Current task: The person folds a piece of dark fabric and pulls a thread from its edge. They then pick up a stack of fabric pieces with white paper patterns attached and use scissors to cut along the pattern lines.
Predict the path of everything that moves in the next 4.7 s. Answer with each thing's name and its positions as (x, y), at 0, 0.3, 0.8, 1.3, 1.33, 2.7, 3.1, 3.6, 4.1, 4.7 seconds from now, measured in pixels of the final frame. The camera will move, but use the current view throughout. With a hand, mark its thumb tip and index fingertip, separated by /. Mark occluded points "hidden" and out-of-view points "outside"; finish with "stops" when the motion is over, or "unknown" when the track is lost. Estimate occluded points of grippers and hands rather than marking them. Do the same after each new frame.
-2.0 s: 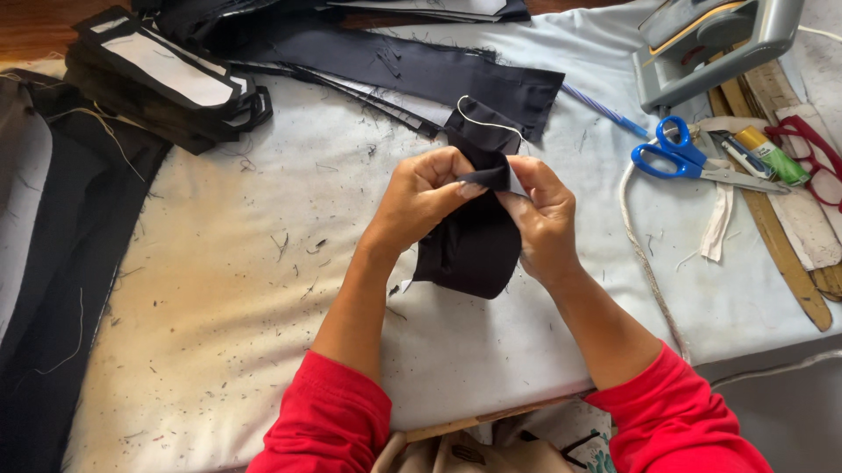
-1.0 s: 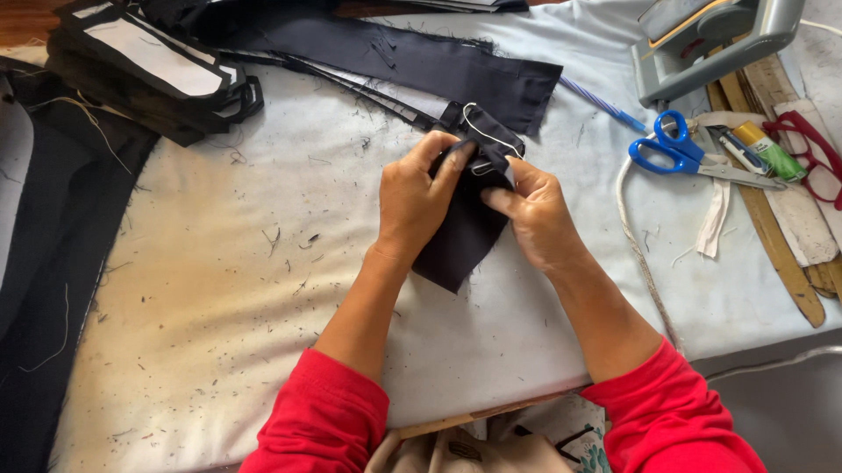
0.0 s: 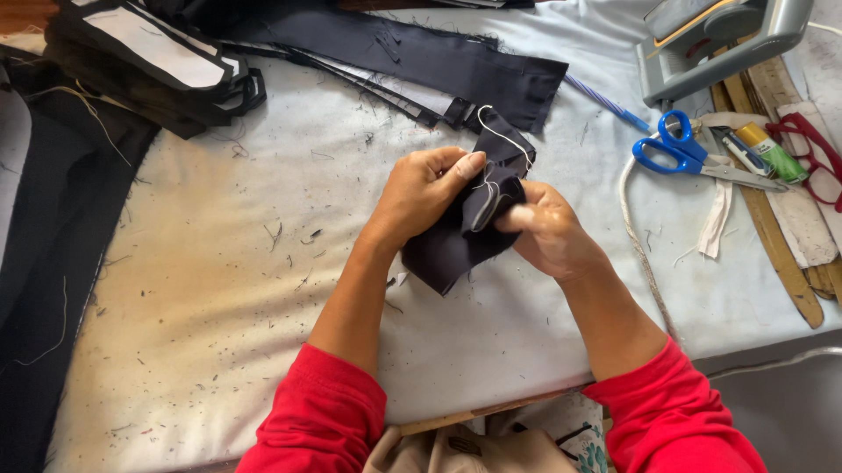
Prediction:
dark fabric collar piece with loose thread: (471, 221) (472, 203) (495, 204) (484, 205) (483, 205) (434, 192) (378, 203) (497, 251) (505, 256) (505, 257)
left hand: (485, 164)/(483, 180) (454, 154)/(467, 138) (461, 156)/(469, 148) (463, 140)/(464, 153) (462, 141)/(463, 153) (426, 121)/(450, 139) (300, 93)/(315, 74) (460, 173)/(451, 98) (487, 167)/(476, 166) (488, 162)/(476, 164)
right hand: (497, 234)/(486, 214) (490, 173)/(495, 157) (543, 146)/(532, 149) (513, 166)/(513, 164) (515, 170)/(513, 166) (461, 239)/(439, 223) (478, 268)/(430, 237) (532, 144)/(491, 153) (515, 152)/(512, 163) (491, 174)/(498, 158)

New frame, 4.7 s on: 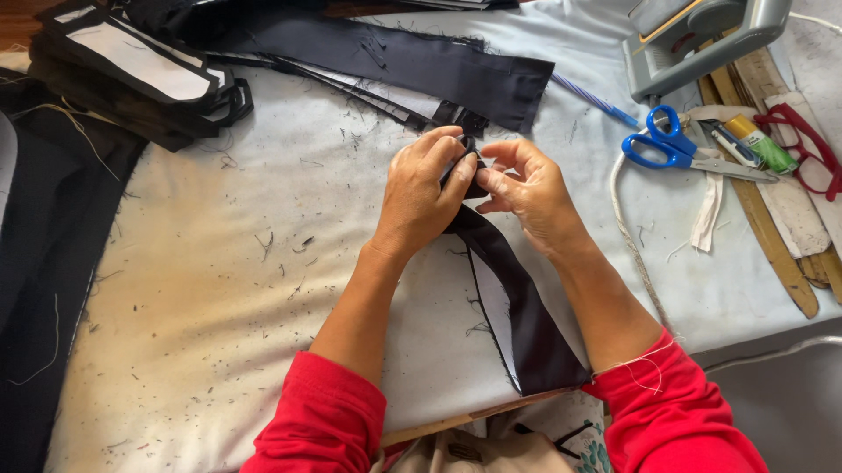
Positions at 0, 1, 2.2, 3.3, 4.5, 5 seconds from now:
dark fabric collar piece with loose thread: (497, 260) (489, 240) (505, 207) (506, 211) (406, 158) (424, 222)
left hand: (475, 166)/(464, 169) (435, 133)/(427, 156) (463, 146)/(447, 156) (457, 146)/(443, 178) (325, 129)/(259, 83) (380, 123)/(340, 90)
right hand: (479, 177)/(486, 161) (516, 165)/(503, 170) (564, 142)/(540, 115) (577, 149)/(580, 165) (516, 205)/(475, 172) (546, 185)/(480, 205)

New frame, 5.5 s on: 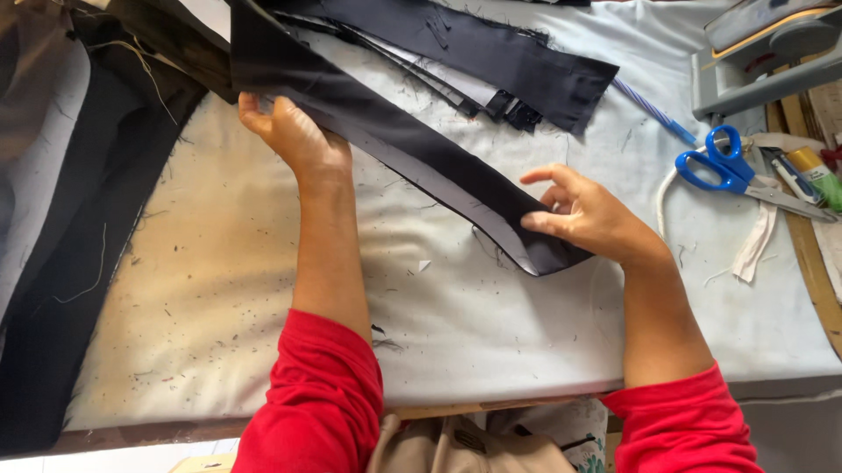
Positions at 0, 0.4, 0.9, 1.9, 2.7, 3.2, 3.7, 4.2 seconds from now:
dark fabric collar piece with loose thread: (408, 147) (412, 210) (484, 229) (501, 264) (485, 231) (492, 222) (486, 243) (475, 228)
left hand: (295, 112)/(256, 89) (308, 82)/(295, 36) (384, 110)/(387, 74) (395, 162)/(462, 144) (403, 135)/(404, 145) (450, 117)/(464, 110) (418, 113)/(419, 109) (446, 112)/(432, 102)
right hand: (527, 231)/(524, 194) (505, 253)/(493, 249) (512, 257)/(493, 240) (477, 237)/(503, 245) (487, 258)/(494, 257) (485, 253)/(490, 208) (496, 249)/(475, 253) (491, 253)/(493, 262)

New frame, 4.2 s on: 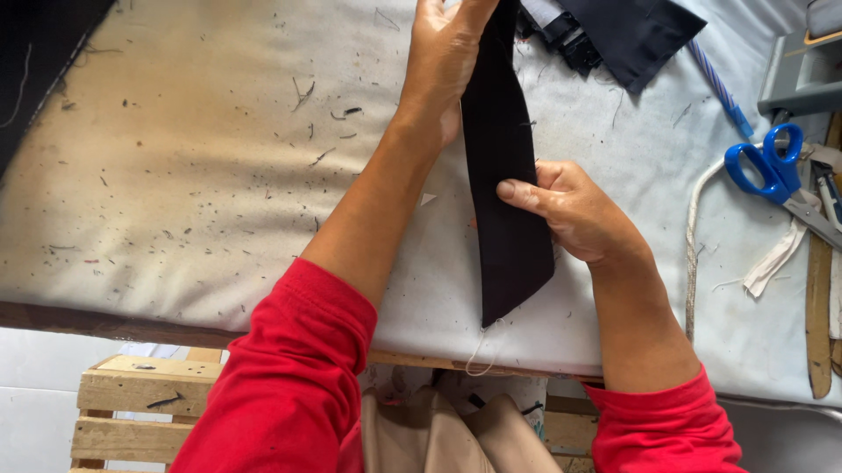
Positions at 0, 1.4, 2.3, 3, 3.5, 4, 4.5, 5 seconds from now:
dark fabric collar piece with loose thread: (503, 151) outside outside outside outside outside stops
dark fabric strip with white pattern backing: (634, 29) (634, 29) (634, 29) (634, 29) (634, 29) (634, 29) (634, 29) outside
right hand: (500, 197)/(498, 209) (506, 173)/(482, 173) (498, 177)/(477, 178) (500, 182)/(479, 182) (498, 182)/(477, 181) (528, 153)/(513, 152) (660, 68)/(684, 67) (660, 49)/(669, 55)

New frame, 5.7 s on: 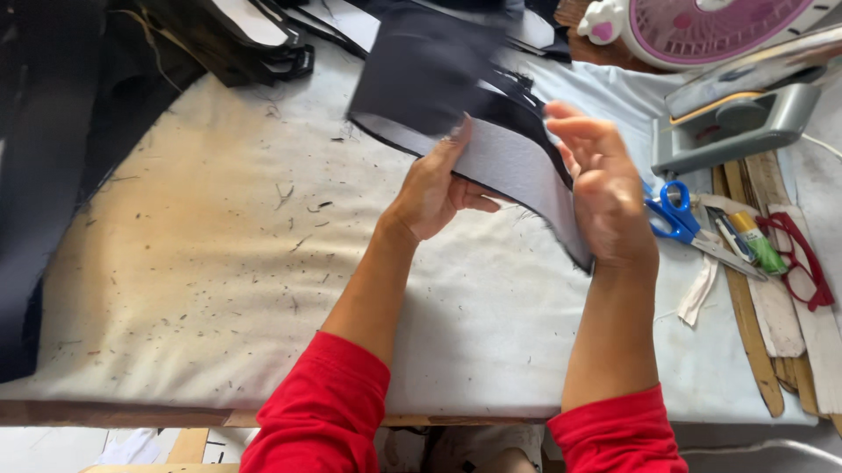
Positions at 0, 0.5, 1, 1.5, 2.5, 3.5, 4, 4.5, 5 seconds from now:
dark fabric strip with white pattern backing: (493, 151) (408, 131) (410, 129) (434, 126) (459, 112) (439, 90) (403, 86) (399, 78) (393, 70)
blue-handled scissors: (695, 235) (695, 235) (695, 235) (695, 235) (695, 235) (680, 250) (655, 267) (721, 176) (576, 174)
left hand: (469, 135)/(503, 147) (354, 100)/(379, 94) (480, 140)/(472, 135) (486, 139)/(476, 138) (476, 137)/(461, 118) (488, 152)/(475, 145) (473, 143)/(475, 134) (456, 129)/(459, 122) (430, 134)/(407, 96)
right hand: (583, 186)/(561, 144) (548, 193)/(551, 177) (557, 158)/(559, 134) (573, 162)/(563, 144) (536, 197)/(532, 190) (612, 215)/(666, 201) (602, 235)/(626, 223) (802, 196)/outside (621, 192)/(630, 183)

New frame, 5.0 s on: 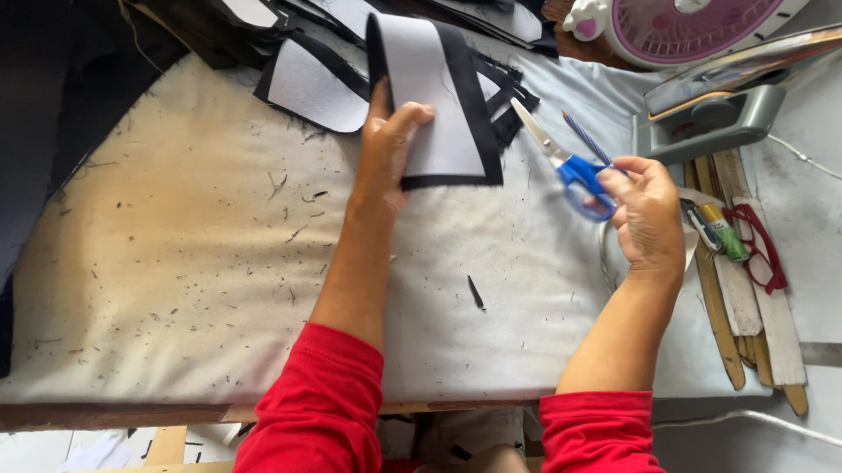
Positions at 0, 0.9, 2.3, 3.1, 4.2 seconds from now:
dark fabric strip with white pattern backing: (401, 53) (391, 20) (474, 93) (311, 47) (355, 42)
blue-handled scissors: (566, 163) (524, 148) (542, 138) (445, 187) (461, 179)
left hand: (430, 120)/(402, 82) (415, 86)/(361, 56) (493, 129)/(478, 119) (365, 70)/(368, 88) (410, 83)/(411, 88)
right hand: (607, 181)/(614, 173) (521, 186)/(526, 192) (491, 166)/(493, 174) (446, 243)/(443, 237) (468, 227)/(461, 232)

